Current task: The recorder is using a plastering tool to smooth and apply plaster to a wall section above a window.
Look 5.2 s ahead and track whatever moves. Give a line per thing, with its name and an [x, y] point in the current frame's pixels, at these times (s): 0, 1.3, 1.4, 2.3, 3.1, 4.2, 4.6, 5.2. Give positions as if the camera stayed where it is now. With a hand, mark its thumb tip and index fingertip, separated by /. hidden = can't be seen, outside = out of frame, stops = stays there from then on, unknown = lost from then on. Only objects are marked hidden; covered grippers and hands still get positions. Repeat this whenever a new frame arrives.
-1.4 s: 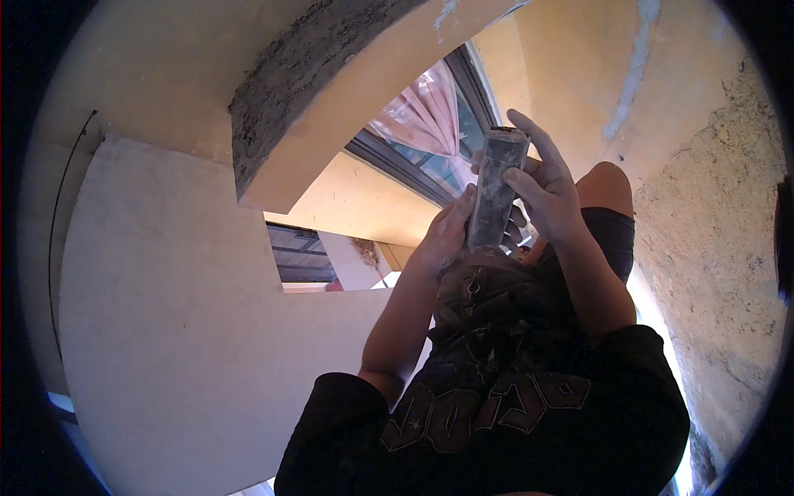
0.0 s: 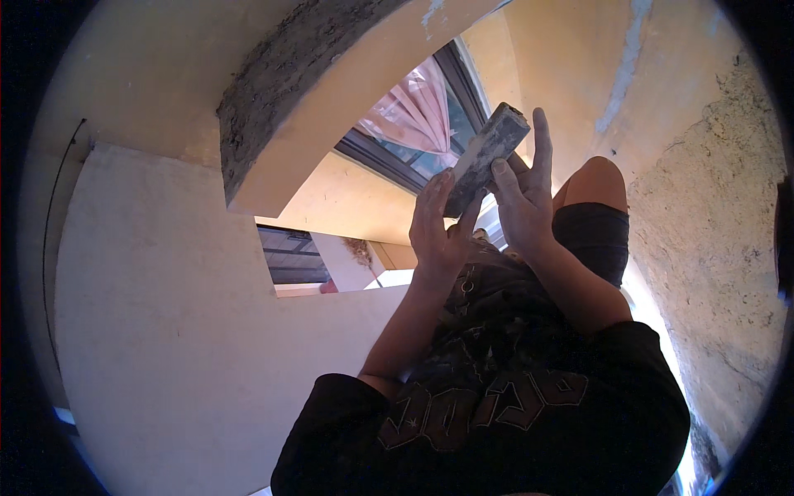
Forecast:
gray rectangular sanding block: [486, 160] [469, 169] [470, 168] [488, 171] [476, 164] [481, 191] [465, 83] [458, 33]
left hand: [478, 194]/[450, 172] [445, 187]/[474, 187] [433, 185]/[477, 193] [480, 213]/[474, 177] [471, 213]/[459, 196] [461, 190]/[441, 189] [404, 128]/[373, 94] [300, 53]/[268, 47]
right hand: [496, 165]/[528, 116] [479, 171]/[494, 119] [481, 171]/[499, 115] [508, 143]/[512, 117] [505, 148]/[509, 113] [552, 191]/[460, 146] [430, 118]/[483, 54] [418, 61]/[457, 14]

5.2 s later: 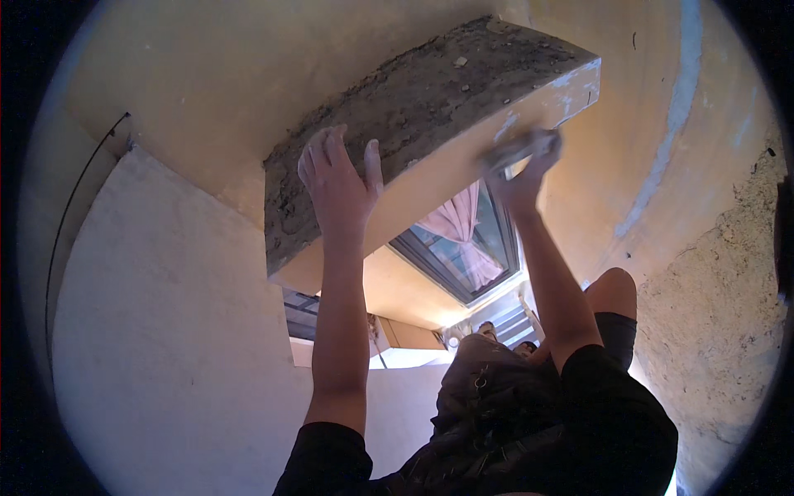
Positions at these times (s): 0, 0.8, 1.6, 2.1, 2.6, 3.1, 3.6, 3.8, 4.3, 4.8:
gray rectangular sanding block: [515, 150] [486, 144] [481, 149] [524, 238] [475, 217] [496, 237] [498, 218] [502, 202] [486, 163] [526, 138]
left hand: [371, 145]/[340, 128] [366, 145]/[337, 136] [373, 136]/[344, 130] [457, 214]/[461, 189] [462, 228]/[457, 207] [489, 239]/[491, 215] [496, 237]/[496, 207] [460, 207]/[459, 191] [376, 133]/[363, 124] [388, 129]/[366, 120]
right hand: [472, 171]/[518, 131] [462, 151]/[525, 103] [450, 164]/[492, 131] [516, 272]/[543, 194] [514, 252]/[504, 201] [517, 255]/[496, 218] [502, 254]/[512, 202] [500, 223]/[511, 193] [482, 160]/[512, 145] [520, 135]/[539, 128]

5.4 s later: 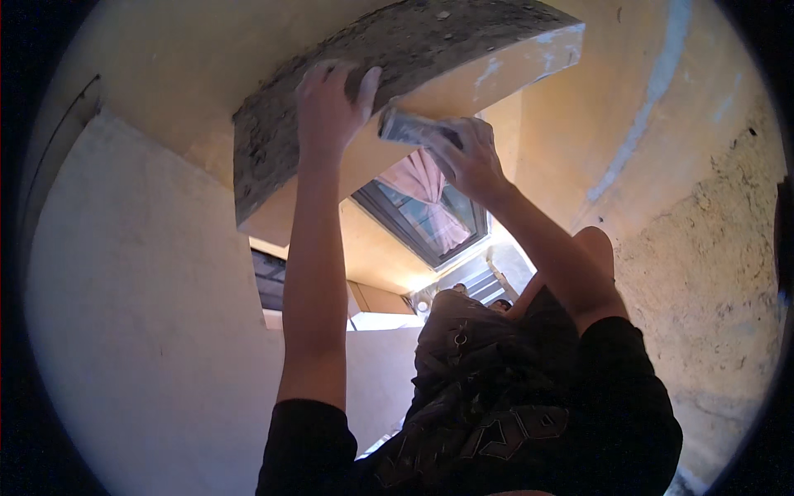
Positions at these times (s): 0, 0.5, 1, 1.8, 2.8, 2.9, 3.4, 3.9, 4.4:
gray rectangular sanding block: [422, 130] [427, 108] [493, 80] [439, 106] [418, 137] [440, 128] [485, 98] [417, 126] [512, 80]
left hand: [373, 76]/[348, 68] [370, 74]/[349, 67] [369, 66]/[355, 60] [371, 70]/[353, 67] [364, 66]/[323, 44] [363, 70]/[322, 47] [356, 64]/[319, 43] [359, 63]/[329, 45] [358, 64]/[328, 46]
right hand: [441, 143]/[440, 118] [457, 116]/[438, 107] [493, 96]/[476, 84] [469, 112]/[444, 106] [453, 137]/[433, 131] [457, 135]/[439, 127] [469, 117]/[493, 98] [416, 135]/[430, 110] [500, 91]/[514, 85]

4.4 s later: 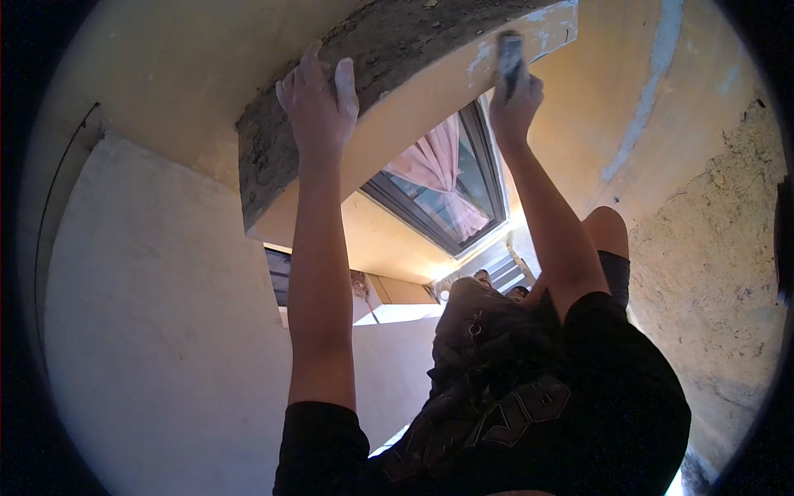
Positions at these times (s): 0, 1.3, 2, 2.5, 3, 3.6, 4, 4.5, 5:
gray rectangular sanding block: [510, 62] [504, 67] [478, 75] [534, 202] [548, 186] stops
left hand: [346, 61]/[316, 46] [331, 52]/[327, 53] [327, 48]/[325, 54] [446, 131]/[427, 100] [457, 144]/[426, 110] [512, 117]/[491, 71] [521, 93]/[498, 53] [471, 131]/[440, 98] [379, 177]/[333, 164]
right hand: [498, 74]/[512, 67] [470, 89]/[492, 77] [462, 97]/[476, 83] [536, 219]/[547, 193] [547, 201]/[559, 177] [545, 203]/[556, 181] stops

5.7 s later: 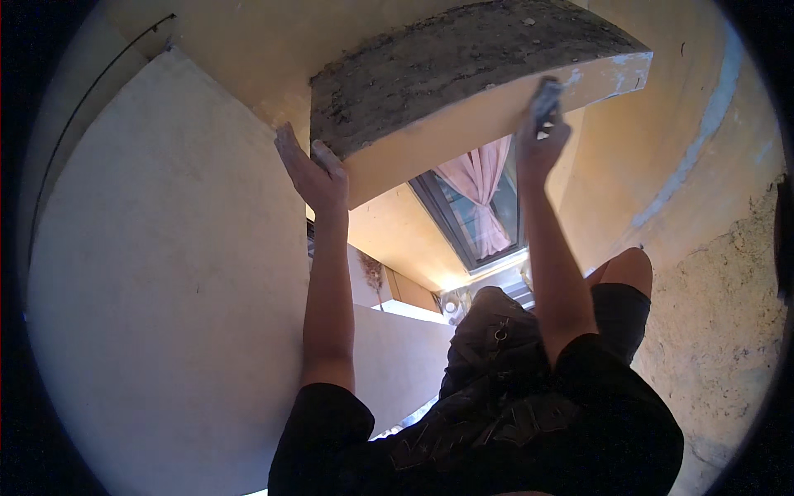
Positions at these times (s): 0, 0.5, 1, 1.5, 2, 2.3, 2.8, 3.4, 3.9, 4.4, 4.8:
gray rectangular sanding block: [546, 104] [426, 140] [447, 142] [496, 113] [524, 103] [423, 147] [475, 122] [472, 117] [429, 137] [407, 149] [388, 152]
left hand: [318, 143]/[290, 125] [307, 149]/[282, 132] [312, 152]/[287, 131] [320, 144]/[284, 129] [310, 157]/[283, 130] [304, 165]/[283, 134] [295, 165]/[281, 133] stops
right hand: [526, 116]/[549, 112] [421, 150]/[458, 117] [431, 155]/[459, 128] [476, 123]/[501, 113] [487, 119]/[515, 111] [416, 163]/[441, 131] [456, 127]/[478, 115] [452, 126]/[478, 111] [423, 148]/[442, 121] [411, 159]/[430, 132] [395, 170]/[412, 136]

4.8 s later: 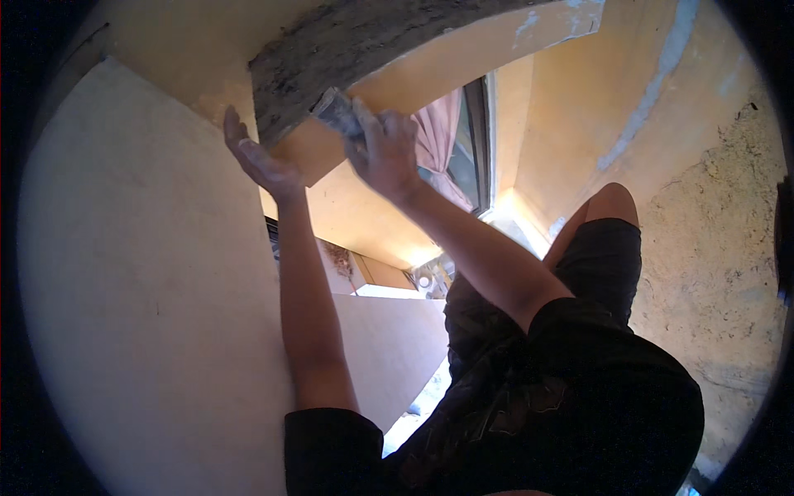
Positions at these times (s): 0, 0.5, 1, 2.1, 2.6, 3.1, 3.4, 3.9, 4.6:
gray rectangular sanding block: [342, 117] [385, 104] [417, 99] [416, 82] [474, 146] [475, 138] [494, 133] [508, 119] [492, 133]
left hand: [240, 144]/[232, 111] [237, 146]/[229, 111] [231, 158]/[211, 131] [236, 143]/[211, 122] [320, 156]/[267, 156] [411, 124]/[349, 123] [416, 138]/[363, 126] [432, 137]/[388, 119] [475, 116]/[460, 100]
right hand: [352, 136]/[367, 95] [387, 127]/[397, 94] [395, 119]/[412, 94] [406, 91]/[429, 84] [472, 159]/[481, 142] [470, 152]/[483, 130] [488, 145]/[501, 125] [507, 120]/[518, 101] [513, 112]/[479, 123]

